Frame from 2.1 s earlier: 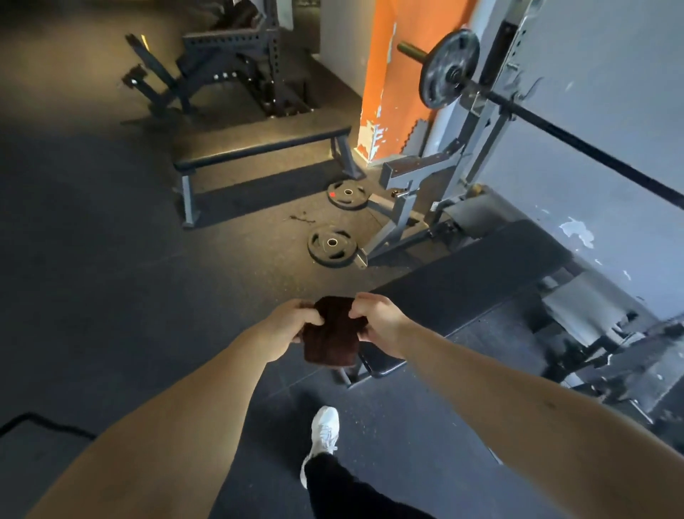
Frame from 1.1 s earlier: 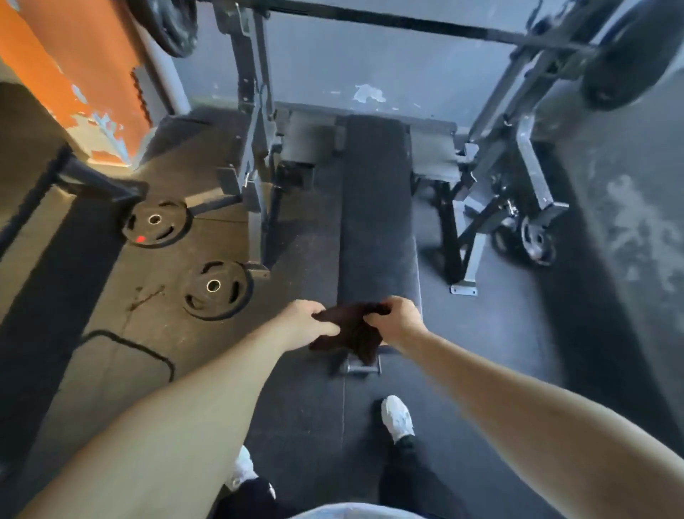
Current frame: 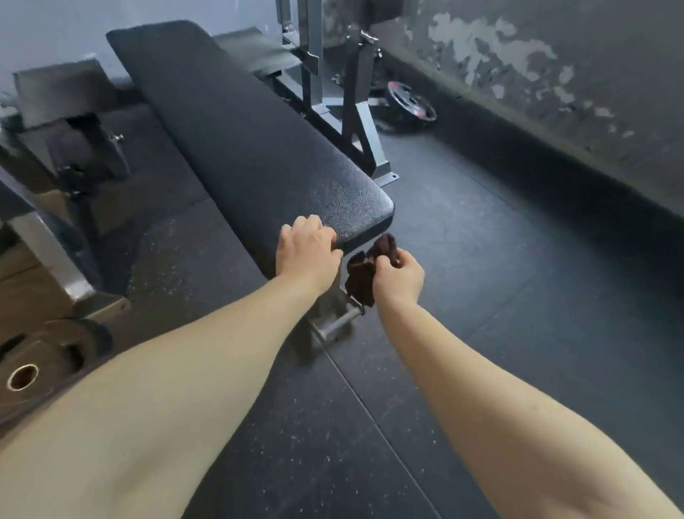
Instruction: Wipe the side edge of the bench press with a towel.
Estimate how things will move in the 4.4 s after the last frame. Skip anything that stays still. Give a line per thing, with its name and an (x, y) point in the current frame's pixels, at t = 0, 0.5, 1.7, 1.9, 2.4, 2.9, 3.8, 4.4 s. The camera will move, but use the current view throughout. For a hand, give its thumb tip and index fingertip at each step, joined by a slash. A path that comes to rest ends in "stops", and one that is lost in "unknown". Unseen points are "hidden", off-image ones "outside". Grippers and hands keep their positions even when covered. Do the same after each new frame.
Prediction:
dark brown towel: (364, 273) (364, 256) (337, 272) (361, 256) (330, 275) (353, 253) (307, 293) (317, 285)
left hand: (340, 245)/(332, 238) (319, 250)/(314, 249) (305, 259)/(303, 259) (306, 259)/(304, 257) (301, 266)/(307, 259) (288, 271)/(285, 261) (275, 270)/(272, 261) (261, 272)/(271, 259)
right hand: (379, 261)/(373, 258) (383, 243)/(385, 228) (350, 250)/(352, 255) (377, 232)/(378, 234) (347, 252)/(348, 258) (371, 239)/(372, 239) (322, 266)/(326, 268) (330, 260)/(333, 264)

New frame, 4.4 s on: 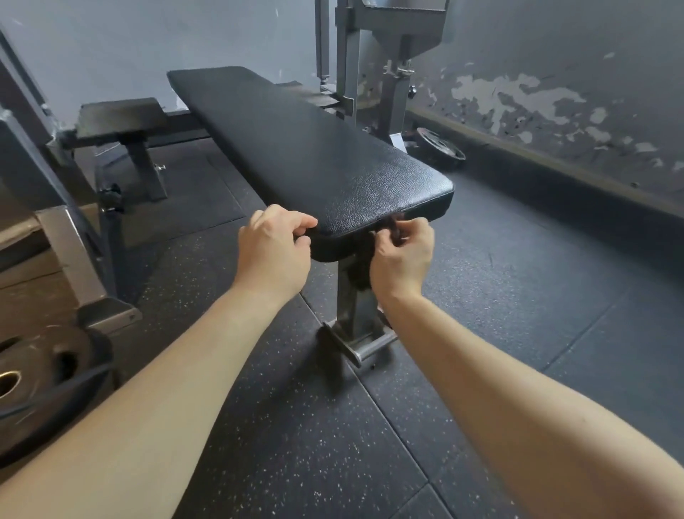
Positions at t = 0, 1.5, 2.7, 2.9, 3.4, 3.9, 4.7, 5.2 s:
dark brown towel: (366, 262) (323, 320) (131, 315) hidden hidden hidden outside outside
left hand: (300, 233)/(313, 219) (270, 272)/(281, 264) (19, 321)/(95, 313) unknown
right hand: (382, 230)/(388, 233) (322, 311)/(320, 303) (174, 255)/(166, 261) unknown

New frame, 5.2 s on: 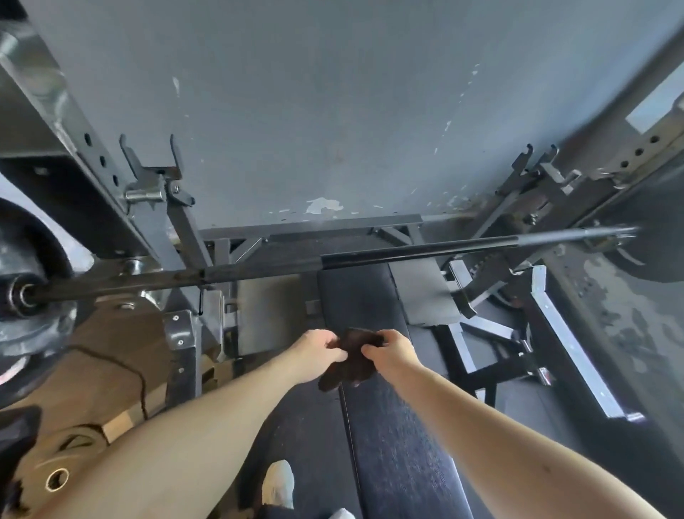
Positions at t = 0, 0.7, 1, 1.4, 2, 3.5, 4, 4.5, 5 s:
dark brown towel: (352, 357) (350, 330) (328, 335) (307, 332) (307, 301) (316, 285) (316, 284) (317, 283) (320, 301)
left hand: (343, 353)/(339, 357) (349, 323)/(343, 323) (328, 328)/(323, 328) (308, 322)/(303, 323) (310, 302)/(305, 302) (317, 291)/(319, 285) (318, 290)/(319, 283) (316, 287)/(319, 281) (320, 305)/(320, 298)
right hand: (365, 349)/(375, 336) (356, 328)/(352, 321) (334, 334)/(331, 328) (315, 331)/(312, 325) (327, 284)/(323, 279) stops

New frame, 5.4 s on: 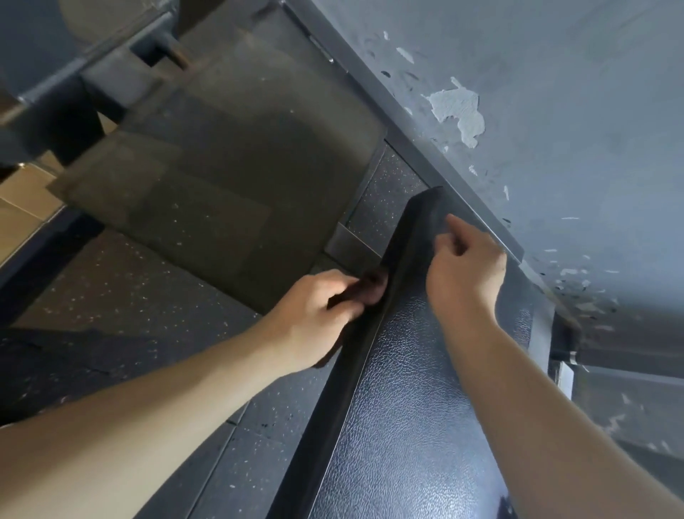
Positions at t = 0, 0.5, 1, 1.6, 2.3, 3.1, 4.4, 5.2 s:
dark brown towel: (363, 293) (359, 295) (369, 282) (366, 293) (350, 318) (347, 332) (319, 427) (326, 416)
left hand: (363, 304)/(375, 303) (356, 310)/(368, 310) (372, 293)/(381, 279) (363, 307)/(374, 293) (347, 332)/(359, 313) (348, 347)/(363, 336) (329, 440)/(326, 441) (325, 431)/(314, 417)
right hand: (449, 237)/(448, 213) (450, 274)/(449, 261) (436, 272)/(434, 260) (424, 280)/(420, 267) (421, 305)/(417, 291) (428, 318)/(423, 305) (401, 467)/(399, 451) outside

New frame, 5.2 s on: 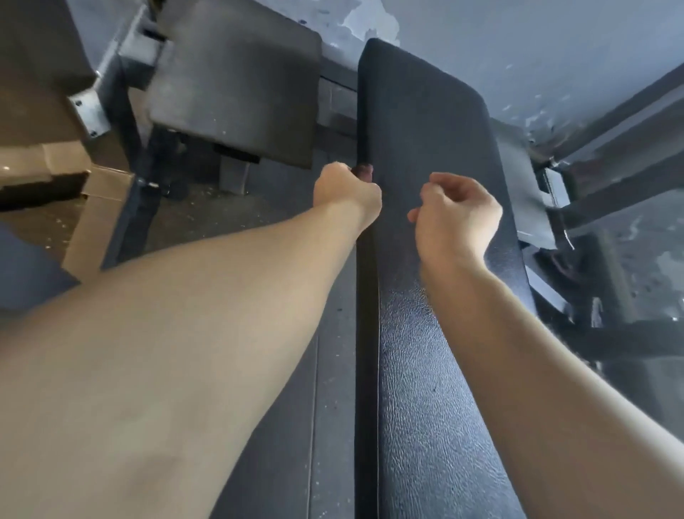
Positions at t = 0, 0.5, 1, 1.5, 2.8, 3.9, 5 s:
dark brown towel: (363, 174) (345, 240) (347, 223) (351, 234) (364, 222) (359, 258) (354, 332)
left hand: (366, 180)/(358, 185) (364, 181)/(365, 200) (356, 188)/(363, 189) (361, 219)/(370, 212) (364, 228)/(370, 219) (357, 266)/(365, 255) (362, 336)/(367, 327)
right hand: (433, 191)/(427, 176) (422, 180)/(413, 164) (433, 208)/(425, 188) (420, 213)/(415, 196) (405, 228)/(402, 217) (413, 246)/(410, 233) (422, 284)/(415, 266)

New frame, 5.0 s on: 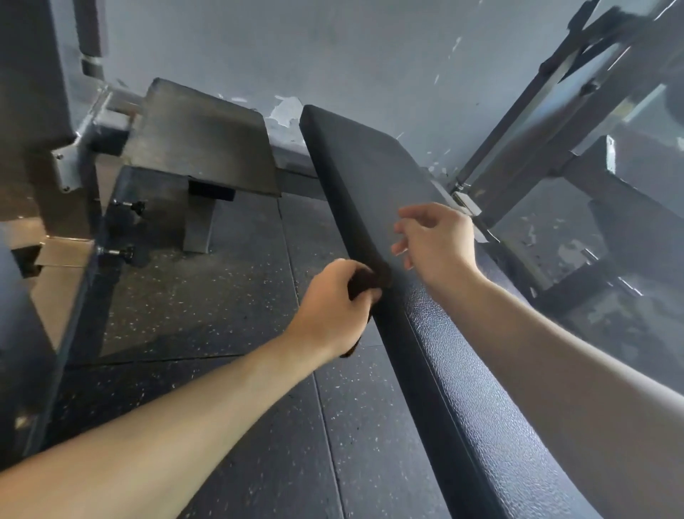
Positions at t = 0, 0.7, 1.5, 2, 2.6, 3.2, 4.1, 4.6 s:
dark brown towel: (366, 286) (362, 308) (364, 289) (364, 316) (399, 350) (350, 357) (307, 362) (366, 306)
left hand: (374, 286)/(376, 277) (367, 295)/(368, 291) (370, 285)/(372, 289) (366, 285)/(365, 284) (431, 312)/(419, 305) (379, 325)/(364, 300) (321, 332)/(313, 318) (366, 304)/(345, 297)
right hand: (410, 227)/(400, 215) (406, 231)/(396, 218) (440, 275)/(426, 262) (450, 304)/(438, 287) (442, 327)/(431, 261) (373, 359)/(374, 343) (326, 354)/(325, 331) (448, 333)/(436, 304)

